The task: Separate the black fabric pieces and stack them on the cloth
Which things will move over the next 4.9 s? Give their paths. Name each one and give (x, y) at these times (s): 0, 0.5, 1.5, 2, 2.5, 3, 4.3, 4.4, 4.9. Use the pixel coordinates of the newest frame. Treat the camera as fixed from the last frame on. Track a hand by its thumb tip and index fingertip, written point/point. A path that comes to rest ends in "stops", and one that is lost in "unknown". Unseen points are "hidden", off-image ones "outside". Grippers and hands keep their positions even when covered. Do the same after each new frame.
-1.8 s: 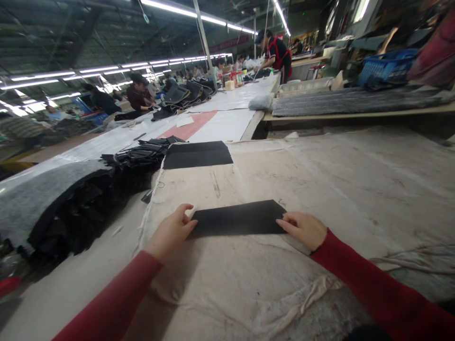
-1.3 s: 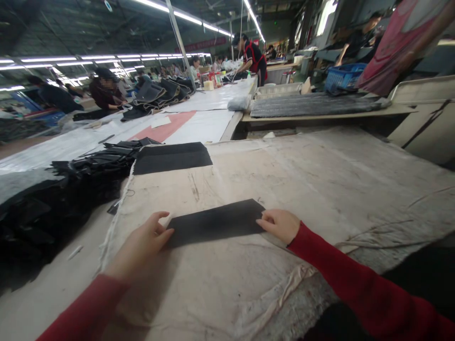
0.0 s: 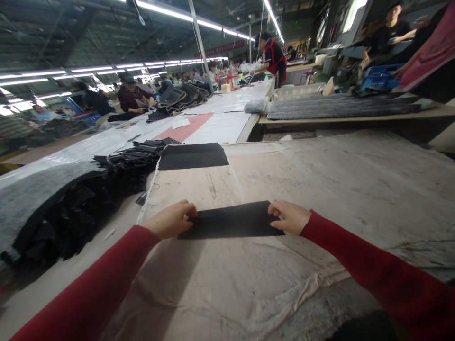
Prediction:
black fabric strip: (229, 220) (232, 217) (232, 217) (231, 219) (231, 219) (233, 218) (206, 183) (201, 177) (193, 162)
left hand: (190, 223)/(196, 220) (188, 226)/(189, 226) (194, 221)/(190, 208) (192, 223)/(189, 208) (191, 224)/(189, 207) (192, 224)/(194, 213) (175, 187)/(170, 184) (172, 182)/(167, 178) (164, 165)/(157, 160)
right hand: (274, 224)/(271, 216) (277, 226)/(275, 225) (274, 216)/(269, 205) (274, 216)/(270, 206) (273, 216)/(270, 207) (274, 217)/(270, 207) (245, 178)/(243, 175) (238, 172)/(237, 168) (223, 163)/(225, 159)

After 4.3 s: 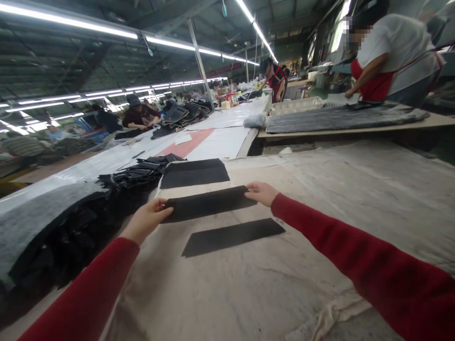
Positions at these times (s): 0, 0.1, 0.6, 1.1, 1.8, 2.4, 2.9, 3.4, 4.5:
black fabric strip: (208, 203) (202, 196) (195, 179) stops
left hand: (176, 208)/(172, 204) (174, 201)/(169, 196) (166, 183)/(160, 178) (168, 185)/(161, 181) (168, 186)/(159, 182) (168, 186)/(161, 183) (169, 186)/(173, 181) (164, 198)/(173, 194) (199, 244)/(196, 244)
right hand: (247, 195)/(245, 191) (239, 189)/(239, 185) (224, 178)/(226, 175) (225, 180)/(227, 176) (224, 180)/(227, 177) (224, 181)/(228, 177) (223, 179)/(220, 173) (230, 186)/(224, 188) (275, 236)/(270, 232)

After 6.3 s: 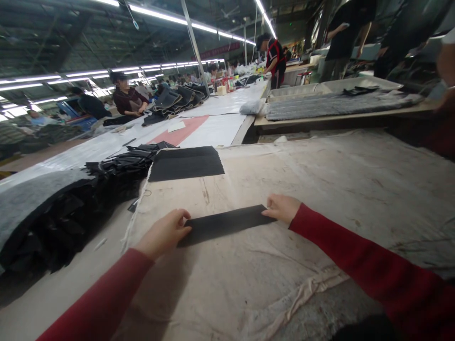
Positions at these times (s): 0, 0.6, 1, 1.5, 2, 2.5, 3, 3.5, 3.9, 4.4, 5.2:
black fabric strip: (225, 224) (224, 222) (216, 211) (187, 180) (188, 175) (187, 174) (187, 174) (187, 174) (186, 175) stops
left hand: (189, 227)/(189, 221) (190, 227)/(191, 229) (177, 220)/(175, 220) (154, 183)/(149, 178) (156, 177)/(150, 171) (158, 177)/(151, 172) (158, 176)/(151, 173) (159, 176)/(164, 176) (165, 180)/(165, 182) (168, 187)/(167, 184) outside
right hand: (264, 213)/(268, 208) (264, 213)/(252, 203) (257, 204)/(256, 204) (222, 174)/(223, 169) (219, 172)/(220, 168) (220, 172)/(221, 168) (219, 172)/(221, 169) (217, 170)/(210, 168) (212, 177)/(206, 178) (211, 184)/(208, 184) (203, 192)/(202, 184)

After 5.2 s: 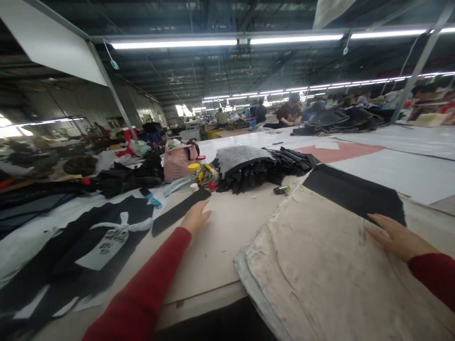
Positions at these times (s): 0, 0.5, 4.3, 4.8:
bundle of black fabric strips: (179, 211) (191, 200) hidden hidden
left hand: (210, 210)/(210, 201) (194, 203)/(192, 199) unknown
right hand: (366, 227)/(363, 217) (319, 234)/(315, 219) unknown

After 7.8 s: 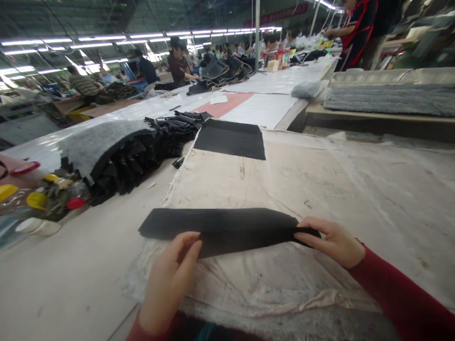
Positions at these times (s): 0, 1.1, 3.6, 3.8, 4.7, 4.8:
left hand: (199, 245)/(198, 238) (206, 233)/(198, 229) unknown
right hand: (296, 234)/(296, 236) (296, 225)/(304, 234) (306, 233)/(300, 234) (306, 235)/(306, 240) (292, 227)/(302, 236) (292, 227)/(303, 235)

